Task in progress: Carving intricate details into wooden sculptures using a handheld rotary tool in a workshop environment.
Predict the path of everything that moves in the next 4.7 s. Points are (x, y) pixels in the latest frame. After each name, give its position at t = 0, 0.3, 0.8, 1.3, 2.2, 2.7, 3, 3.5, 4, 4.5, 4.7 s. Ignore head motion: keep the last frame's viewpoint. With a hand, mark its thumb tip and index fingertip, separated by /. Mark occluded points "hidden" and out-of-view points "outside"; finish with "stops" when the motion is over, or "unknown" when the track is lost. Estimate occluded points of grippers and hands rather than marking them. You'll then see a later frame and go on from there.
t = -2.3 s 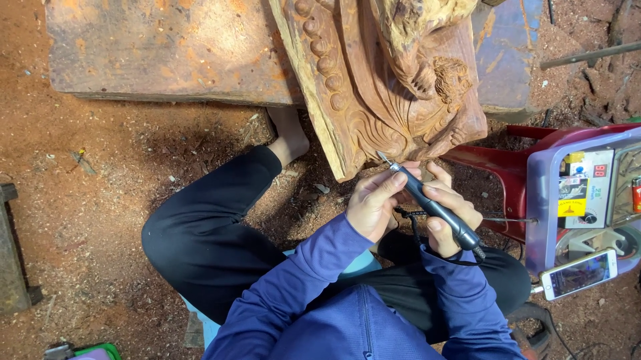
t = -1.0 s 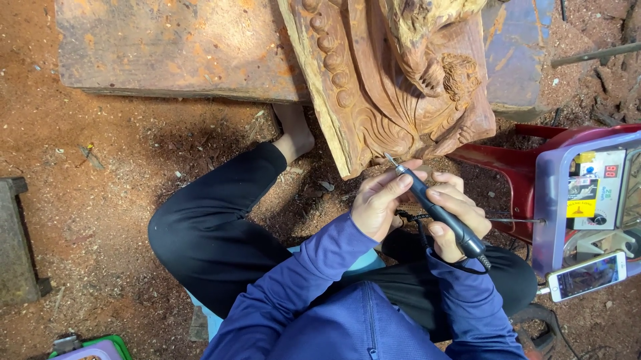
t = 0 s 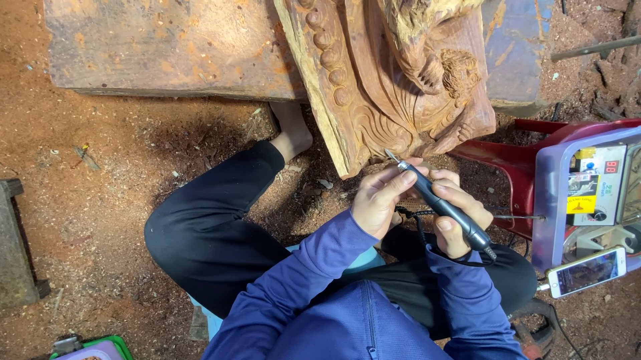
black handheld rotary carving tool: (442, 204) (442, 203) (447, 202) (445, 201) (442, 198) (443, 194) (445, 190) (445, 187) (432, 261) (390, 242) (385, 226)
left hand: (416, 175)/(423, 165) (416, 176)/(423, 166) (423, 175)/(427, 165) (419, 175)/(423, 165) (413, 173)/(418, 161) (418, 173)/(419, 159) (421, 173)/(421, 161) (421, 173)/(419, 163) (437, 235)/(451, 231) (400, 214)/(405, 213) (390, 197)/(396, 193)
right hand: (442, 223)/(437, 191) (444, 222)/(439, 191) (453, 219)/(443, 187) (447, 217)/(438, 185) (444, 213)/(432, 181) (450, 209)/(435, 178) (454, 204)/(438, 174) (462, 198)/(444, 170) (437, 269)/(426, 244) (387, 249)/(399, 213) (385, 229)/(392, 195)

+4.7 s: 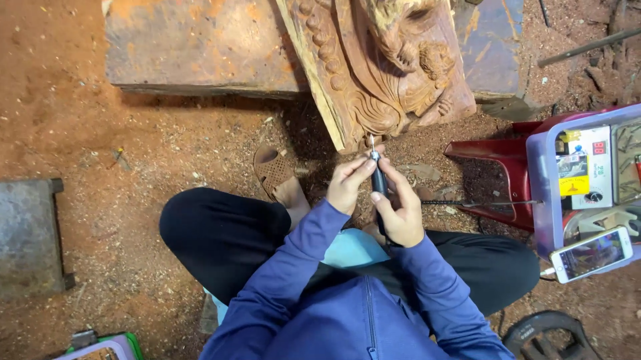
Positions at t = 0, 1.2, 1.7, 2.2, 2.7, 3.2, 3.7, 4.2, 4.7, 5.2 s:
black handheld rotary carving tool: (380, 192) (389, 174) (388, 172) (387, 171) stops
left hand: (382, 163)/(388, 162) (378, 149)/(388, 145) (379, 146)/(388, 144) (377, 145)/(387, 143) (373, 142)/(384, 141) (373, 141)/(383, 139) (372, 141)/(382, 143) (375, 144)/(384, 143) (373, 142)/(384, 142) (369, 140)/(383, 138)
right hand: (380, 197)/(385, 165) (385, 185)/(378, 146) (386, 183)/(375, 147) (385, 183)/(375, 146) (381, 180)/(372, 143) (380, 179)/(370, 140) (380, 180)/(371, 142) (384, 183)/(374, 145) (381, 181)/(372, 141) (378, 179)/(368, 137)

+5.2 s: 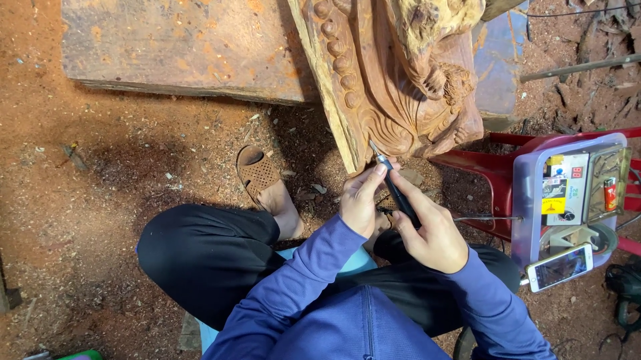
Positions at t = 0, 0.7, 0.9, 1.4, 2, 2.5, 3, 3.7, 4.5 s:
black handheld rotary carving tool: (402, 199) (402, 200) (401, 198) (404, 201) (407, 203) (409, 201) (411, 202) (425, 231) (420, 246)
left hand: (386, 165)/(397, 161) (388, 168)/(399, 164) (387, 167)/(399, 163) (390, 167)/(400, 165) (394, 171)/(403, 169) (395, 169)/(403, 168) (397, 172)/(404, 167) (419, 202)/(429, 195) (414, 209)/(426, 203)
right hand: (398, 211)/(391, 167) (398, 212)/(393, 169) (398, 212)/(392, 168) (401, 212)/(394, 171) (404, 213)/(398, 175) (406, 211)/(399, 175) (408, 211)/(400, 176) (421, 239)/(421, 209) (411, 262)/(417, 218)

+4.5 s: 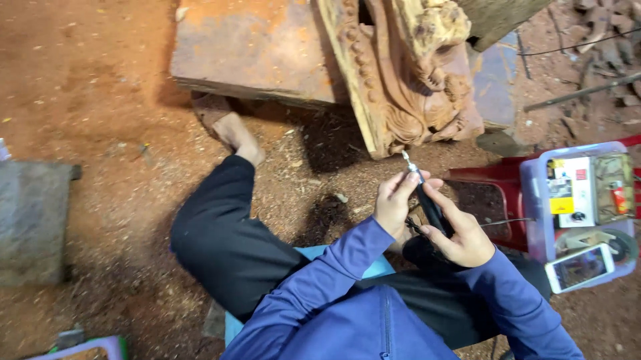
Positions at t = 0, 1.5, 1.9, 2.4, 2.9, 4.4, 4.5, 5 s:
black handheld rotary carving tool: (430, 207) (424, 163) (422, 164) (420, 166) (422, 169) (426, 177) stops
left hand: (423, 172)/(433, 170) (406, 135)/(417, 139) (405, 133)/(417, 137) (401, 135)/(415, 140) (405, 138)/(416, 142) (408, 154)/(415, 156) stops
right hand: (424, 225)/(426, 182) (424, 182)/(416, 145) (420, 183)/(414, 145) (416, 183)/(412, 145) (418, 187)/(414, 149) (426, 192)/(421, 159) stops

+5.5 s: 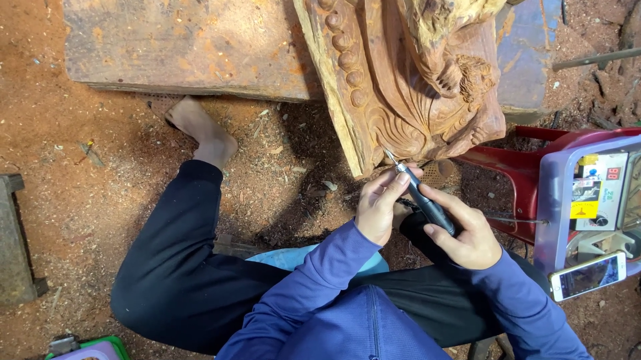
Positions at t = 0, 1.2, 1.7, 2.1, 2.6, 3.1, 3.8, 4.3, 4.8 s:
black handheld rotary carving tool: (427, 203) (427, 204) (428, 203) (434, 213) (423, 209) (425, 210) (415, 208) (410, 206) (423, 223)
left hand: (407, 174)/(417, 171) (409, 175)/(418, 169) (409, 175)/(418, 168) (424, 186)/(432, 178) (406, 179)/(417, 173) (415, 184)/(424, 177) (399, 174)/(413, 173) (394, 167)/(410, 168) (418, 188)/(433, 183)
right hand: (426, 225)/(421, 185) (428, 223)/(422, 187) (427, 221)/(422, 186) (432, 229)/(433, 197) (420, 221)/(417, 193) (423, 222)/(422, 193) (416, 226)/(410, 186) (409, 223)/(400, 179) (421, 242)/(426, 203)

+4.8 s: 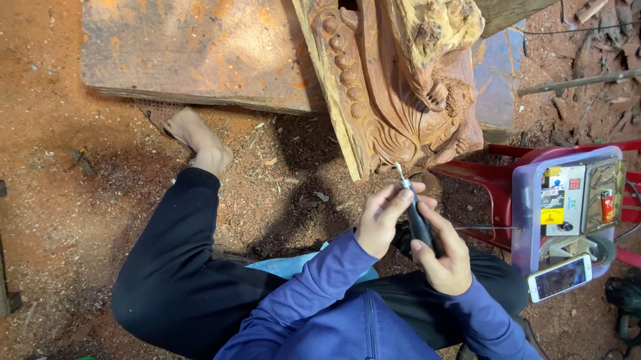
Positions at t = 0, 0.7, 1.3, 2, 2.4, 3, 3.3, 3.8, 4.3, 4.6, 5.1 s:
black handheld rotary carving tool: (418, 223) (438, 244) (433, 230) (391, 218) (387, 215) (389, 217) (387, 216) (388, 218) (391, 222) (396, 224) (387, 220)
left hand: (413, 191)/(425, 187) (423, 202)/(435, 204) (414, 191)/(426, 190) (395, 186)/(402, 185) (388, 184)/(398, 179) (394, 186)/(401, 184) (392, 187)/(400, 186) (394, 190)/(403, 193) (398, 195)/(403, 195) (399, 198)/(404, 201) (391, 189)/(397, 195)
right hand: (416, 241)/(419, 204) (416, 261)/(426, 230) (412, 241)/(418, 214) (392, 225)/(396, 186) (388, 222)/(393, 185) (389, 223)/(394, 188) (389, 224)/(395, 190) (393, 225)/(400, 193) (389, 224)/(401, 190) (391, 227)/(405, 191) (383, 218)/(392, 184)

